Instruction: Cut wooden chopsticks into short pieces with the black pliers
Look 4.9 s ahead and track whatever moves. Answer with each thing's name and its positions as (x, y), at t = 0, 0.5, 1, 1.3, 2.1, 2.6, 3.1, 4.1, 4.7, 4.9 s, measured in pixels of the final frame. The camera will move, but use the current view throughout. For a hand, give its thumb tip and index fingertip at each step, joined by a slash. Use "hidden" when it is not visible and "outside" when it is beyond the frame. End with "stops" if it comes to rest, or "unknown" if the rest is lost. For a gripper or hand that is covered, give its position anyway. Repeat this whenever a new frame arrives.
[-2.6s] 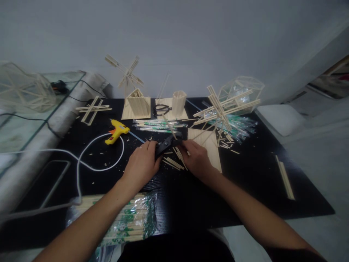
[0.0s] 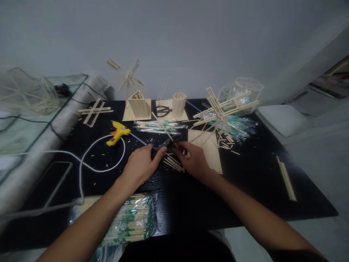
black pliers: (164, 147) (165, 148) (166, 148) (166, 148) (167, 163) (167, 163) (156, 145) (147, 132) (160, 140) (161, 140)
wooden chopstick: (168, 135) (170, 135) (170, 135) (170, 135) (179, 145) (178, 144) (180, 139) (165, 159) (170, 167) (170, 167)
left hand: (164, 148)/(154, 157) (166, 150)/(156, 158) (166, 150)/(157, 159) (166, 151)/(158, 158) (175, 163)/(161, 171) (175, 162)/(158, 171) (164, 146)/(156, 154) (160, 142)/(156, 145) (169, 151)/(166, 152) (169, 151)/(166, 152)
right hand: (175, 149)/(174, 148) (179, 148)/(177, 155) (178, 149)/(182, 159) (177, 150)/(182, 160) (178, 152)/(178, 157) (177, 151)/(179, 156) (178, 146)/(178, 151) (173, 166)/(171, 165) (169, 165)/(169, 162) (167, 169)/(167, 165)

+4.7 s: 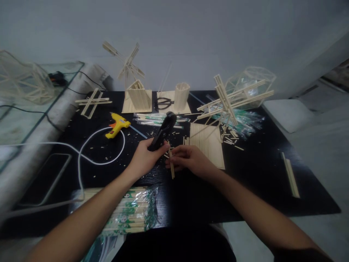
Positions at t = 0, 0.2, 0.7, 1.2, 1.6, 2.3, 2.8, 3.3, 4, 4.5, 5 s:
black pliers: (161, 133) (162, 133) (174, 151) (175, 151) (170, 142) (170, 144) (174, 148) (173, 147) (163, 138) (167, 141) (168, 143)
wooden chopstick: (171, 162) (171, 162) (182, 142) (182, 139) (184, 141) (182, 141) (182, 139) (182, 139) (188, 138) (184, 141) (182, 142)
left hand: (171, 145)/(167, 146) (171, 145)/(167, 146) (179, 165)/(175, 154) (178, 163)/(174, 154) (176, 157)/(170, 156) (177, 159)/(170, 156) (174, 158)/(171, 153) (175, 158)/(170, 153) (162, 145)/(159, 140) (165, 147)/(161, 139) (165, 150)/(161, 149)
right hand: (170, 159)/(170, 156) (168, 163)/(168, 160) (179, 147)/(179, 145) (180, 148)/(180, 145) (180, 144)/(180, 141) (178, 145)/(178, 144) (179, 146)/(178, 145) (178, 146)/(178, 146) (185, 139)/(184, 137) (184, 142)/(178, 141) (184, 142)/(180, 147)

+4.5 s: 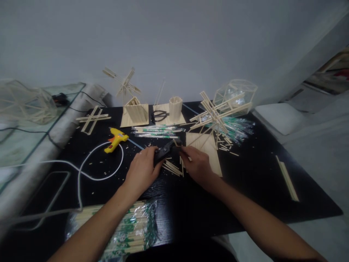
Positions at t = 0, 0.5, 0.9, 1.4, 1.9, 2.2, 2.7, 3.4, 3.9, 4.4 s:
black pliers: (164, 151) (166, 154) (166, 154) (166, 155) (164, 154) (154, 151) (158, 154) (160, 152) (165, 153) (165, 153)
wooden chopstick: (180, 151) (178, 152) (177, 152) (176, 153) (176, 152) (170, 149) (174, 150) stops
left hand: (162, 158)/(158, 150) (162, 161)/(158, 160) (163, 161)/(158, 161) (155, 165)/(156, 164) (160, 161)/(155, 160) (156, 154)/(149, 149) (162, 155)/(155, 163) (162, 153)/(153, 163) (165, 155)/(156, 161) (165, 156)/(158, 160)
right hand: (180, 152)/(174, 151) (180, 152)/(177, 157) (180, 153)/(177, 158) (179, 154)/(176, 158) (177, 154)/(175, 156) (177, 152)/(176, 152) (174, 156)/(174, 154) (175, 154)/(171, 154) (178, 154)/(178, 163) (176, 154)/(180, 167)

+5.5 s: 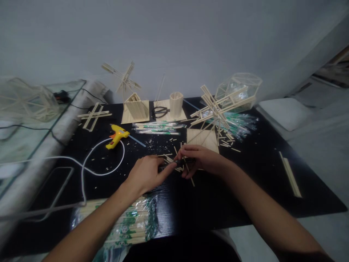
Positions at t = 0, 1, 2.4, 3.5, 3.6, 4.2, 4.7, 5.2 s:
black pliers: (166, 164) (159, 151) (157, 151) (169, 152) (169, 152) (169, 153) (165, 147) (163, 144)
wooden chopstick: (186, 164) (181, 153) (179, 153) (182, 156) (183, 156) (182, 157) (181, 154) (176, 153)
left hand: (175, 164)/(161, 173) (162, 152)/(150, 162) (163, 148)/(154, 164) (169, 157)/(157, 156) (169, 157)/(157, 157) (169, 157)/(157, 161) (165, 151)/(156, 159) (162, 146)/(156, 160)
right hand: (179, 152)/(180, 158) (178, 145)/(179, 151) (183, 154)/(182, 153) (179, 154)/(178, 154) (179, 154)/(178, 154) (178, 154)/(179, 156) (179, 152)/(178, 147) (178, 157)/(176, 151)

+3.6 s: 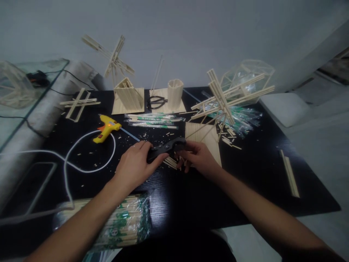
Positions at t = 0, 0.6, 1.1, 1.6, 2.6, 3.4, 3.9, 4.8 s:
black pliers: (165, 148) (165, 149) (160, 143) (158, 140) (163, 139) (124, 129) (106, 123) (134, 128)
wooden chopstick: (181, 154) (180, 155) (179, 151) (173, 150) hidden hidden hidden hidden
clear and green plastic chopstick wrapper: hidden hidden hidden hidden hidden (156, 123) (146, 132) (156, 151)
pair of wooden chopsticks: hidden hidden hidden hidden hidden (157, 124) (150, 134) (166, 165)
left hand: (165, 155)/(152, 153) (165, 155)/(151, 158) (160, 148)/(151, 156) (157, 143)/(151, 157) (158, 145)/(153, 159) (112, 124)/(140, 139) (131, 127)/(129, 133) (153, 140)/(149, 151)
right hand: (176, 152)/(175, 151) (176, 152)/(176, 153) (177, 149)/(175, 144) (175, 154)/(173, 148) (183, 152)/(174, 154) (176, 130)/(170, 130) (173, 141)/(169, 145) (161, 164)/(167, 170)

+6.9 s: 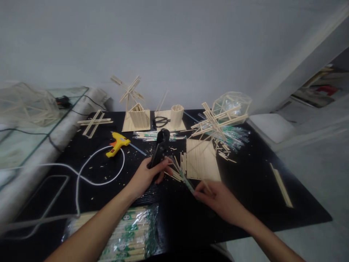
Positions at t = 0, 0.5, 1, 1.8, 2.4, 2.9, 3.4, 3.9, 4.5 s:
black pliers: (159, 149) (153, 146) (152, 144) (156, 147) (162, 152) stops
clear and green plastic chopstick wrapper: (185, 180) (243, 159) hidden hidden hidden hidden hidden hidden hidden
pair of wooden chopsticks: (208, 188) (252, 148) (233, 154) (205, 164) (209, 161) (227, 167) (185, 149) (181, 147) (181, 148)
left hand: (168, 160)/(170, 163) (165, 156)/(163, 161) (161, 154)/(158, 159) (161, 156)/(160, 161) (163, 160)/(161, 164) (163, 160)/(161, 164) (161, 158)/(161, 160) (160, 157)/(161, 152) (161, 159)/(161, 156)
right hand: (196, 192)/(200, 198) (241, 160)/(243, 164) unknown

